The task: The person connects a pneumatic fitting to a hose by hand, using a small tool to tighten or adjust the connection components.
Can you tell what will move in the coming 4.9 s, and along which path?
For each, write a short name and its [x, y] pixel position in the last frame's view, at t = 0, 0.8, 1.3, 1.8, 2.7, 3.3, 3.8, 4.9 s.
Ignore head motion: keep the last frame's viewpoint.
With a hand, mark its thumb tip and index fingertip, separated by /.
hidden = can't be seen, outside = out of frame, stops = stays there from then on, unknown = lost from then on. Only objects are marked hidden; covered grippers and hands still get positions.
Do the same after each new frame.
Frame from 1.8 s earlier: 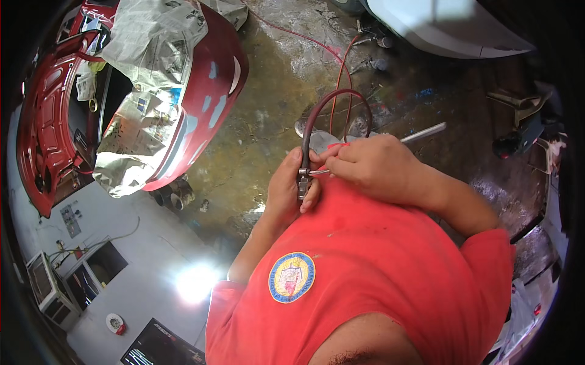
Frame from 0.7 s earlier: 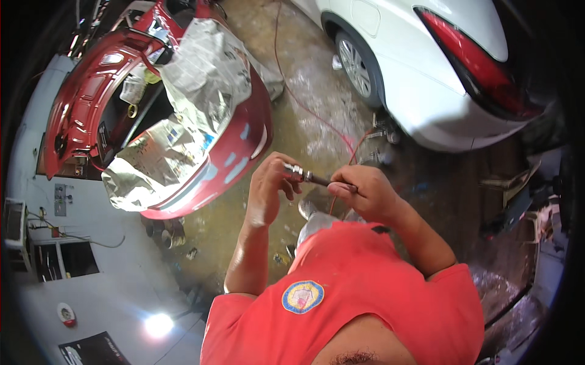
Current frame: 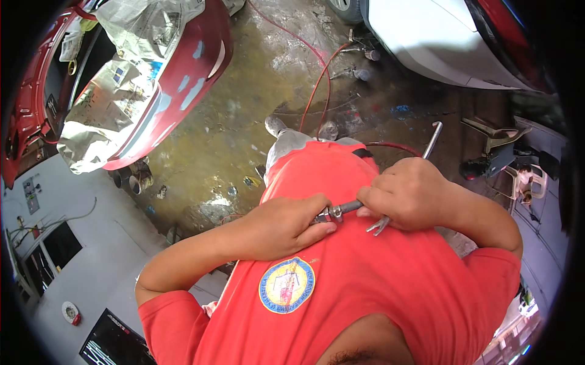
red air hose with metal coupler: [347, 207] [345, 201] [455, 13] outside [391, 30] [355, 43] [313, 68] [229, 89]
long forked metal pry tool: [411, 178] [374, 176] [490, 30] [396, 101] [462, 77] [429, 134] [374, 121] [255, 101]
left hand: [331, 230]/[322, 217] [322, 211]/[309, 196] outside unknown
right hand: [364, 217]/[372, 199] [352, 191]/[365, 210] [485, 15]/[442, 40] [462, 18]/[402, 21] [415, 46]/[421, 32] [450, 47]/[420, 48] [346, 108]/[343, 96] [273, 127]/[271, 101]

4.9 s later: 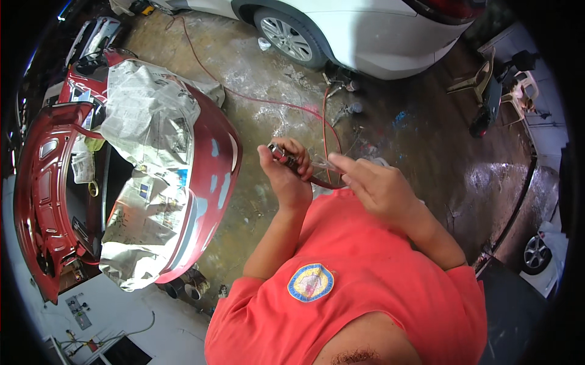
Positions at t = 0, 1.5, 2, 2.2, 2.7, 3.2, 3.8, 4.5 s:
red air hose with metal coupler: [294, 165] [309, 160] [309, 165] [311, 165] [314, 165] [313, 159] [309, 159] [305, 162]
long forked metal pry tool: [325, 165] [370, 210] [385, 173] [383, 172] [383, 179] [371, 198] [331, 163] [370, 208]
left hand: [255, 143]/[290, 153] [294, 174]/[304, 145] [270, 138]/[302, 144] [277, 140]/[306, 143] [290, 157]/[313, 147] [279, 156]/[309, 147] [270, 140]/[305, 144] [280, 168]/[309, 153]
right hand: [348, 179]/[339, 160] [340, 171]/[329, 178] [348, 167]/[345, 156] [340, 170]/[337, 161] [334, 172]/[340, 167] [333, 163]/[333, 174] [328, 160]/[330, 159] [324, 158]/[325, 176]

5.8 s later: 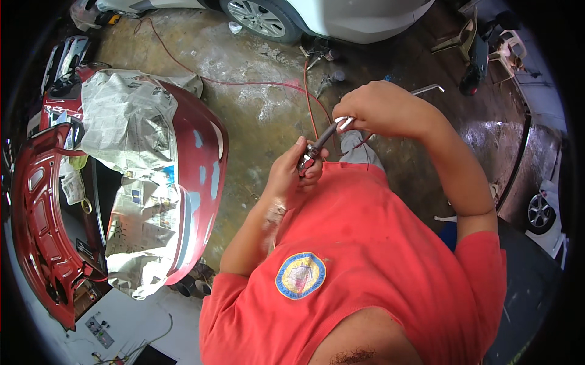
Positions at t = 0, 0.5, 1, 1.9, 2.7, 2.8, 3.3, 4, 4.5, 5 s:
long forked metal pry tool: [395, 102] [392, 109] [397, 143] [390, 160] [391, 155] [390, 158] [391, 168] [394, 164] [339, 165] [388, 163]
left hand: [299, 136]/[326, 154] [315, 146]/[327, 161] [296, 137]/[317, 153] [316, 147]/[333, 165] [318, 148]/[329, 167] [320, 150]/[329, 167] [318, 147]/[334, 163] [321, 151]/[332, 169] [321, 155]/[328, 163] [313, 146]/[331, 163]
right hand: [348, 128]/[351, 122] [347, 137]/[354, 129] [398, 78]/[382, 85] [350, 171]/[344, 163] [344, 167]/[348, 164] [343, 168]/[349, 166] [348, 164]/[353, 163] [346, 172]/[350, 170] [338, 165]/[344, 173] [345, 163]/[347, 162]

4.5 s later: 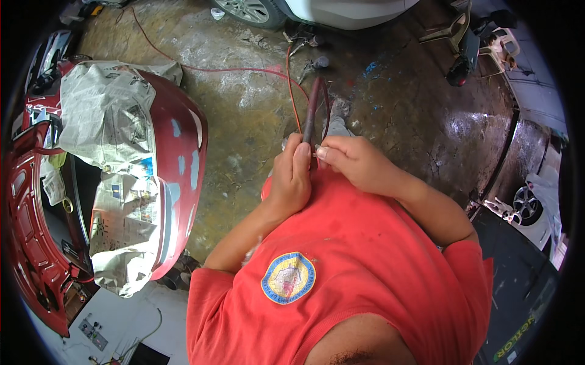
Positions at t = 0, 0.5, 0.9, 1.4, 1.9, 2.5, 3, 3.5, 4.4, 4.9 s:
red air hose with metal coupler: [308, 133] [308, 136] [305, 136] [297, 136] [301, 134] [297, 124] [316, 135] [294, 97] [269, 108] [279, 107]
long forked metal pry tool: [322, 153] [376, 151] [374, 151] [369, 159] [375, 161] [363, 174] [348, 145] [330, 113] [351, 125] [291, 102]
left hand: [303, 142]/[311, 151] [294, 132]/[314, 151] [289, 132]/[307, 150] [282, 133]/[294, 163] [291, 137]/[307, 152] [287, 127]/[303, 139] [302, 141]/[309, 154] [254, 99]/[275, 71] [238, 69]/[264, 83] [223, 69]/[269, 78]
right hand: [321, 153]/[328, 161] [329, 151]/[331, 150] [327, 158]/[327, 151] [317, 160]/[321, 157] [318, 161]/[327, 160] [322, 138]/[321, 151] [325, 141]/[322, 120] [309, 118]/[310, 121] [342, 99]/[332, 91] [305, 110]/[303, 97]

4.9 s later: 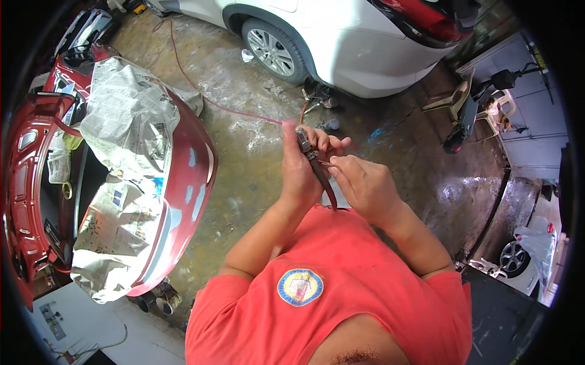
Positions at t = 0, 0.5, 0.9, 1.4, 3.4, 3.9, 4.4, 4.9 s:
red air hose with metal coupler: [315, 166] [323, 172] [332, 177] [330, 169] [320, 221] [330, 229] [333, 227] [341, 233]
long forked metal pry tool: [326, 164] [333, 170] [335, 169] [380, 245] [378, 218] [377, 216] [378, 217] [383, 225]
left hand: [277, 124]/[312, 142] [275, 135]/[320, 150] [280, 144]/[326, 159] [293, 158]/[333, 164] [322, 237]/[322, 230] [339, 254]/[325, 238] [338, 246]/[328, 234] [340, 257]/[330, 239]
right hand: [335, 172]/[336, 162] [342, 179]/[348, 177] [346, 182]/[347, 170] [341, 180]/[347, 179] [360, 218]/[347, 207] [345, 236]/[353, 231] [348, 238]/[355, 232] [368, 237]/[377, 232]

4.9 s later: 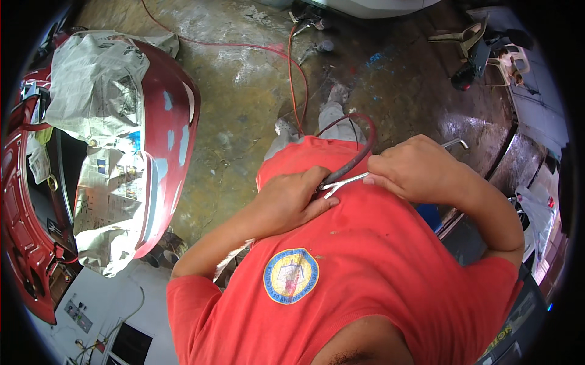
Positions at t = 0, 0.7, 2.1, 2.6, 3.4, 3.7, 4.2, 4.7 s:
red air hose with metal coupler: [338, 173] [339, 169] [329, 160] [342, 175] [345, 176] [347, 172] [347, 143] [342, 92]
long forked metal pry tool: [393, 167] [389, 167] [402, 139] [398, 120] [392, 117] [398, 130] [394, 147] [354, 128]
left hand: [337, 206]/[325, 181] [328, 186]/[322, 176] [322, 167]/[318, 157] [319, 184]/[320, 178] [333, 201]/[319, 184] [334, 191]/[321, 179] [331, 164]/[326, 156] [338, 109]/[331, 103]
right hand: [373, 182]/[385, 175] [365, 179]/[380, 175] [379, 151]/[395, 146] [369, 157]/[389, 143] [364, 156]/[384, 141] [370, 161]/[386, 147] [368, 156]/[383, 151] [357, 132]/[362, 148]

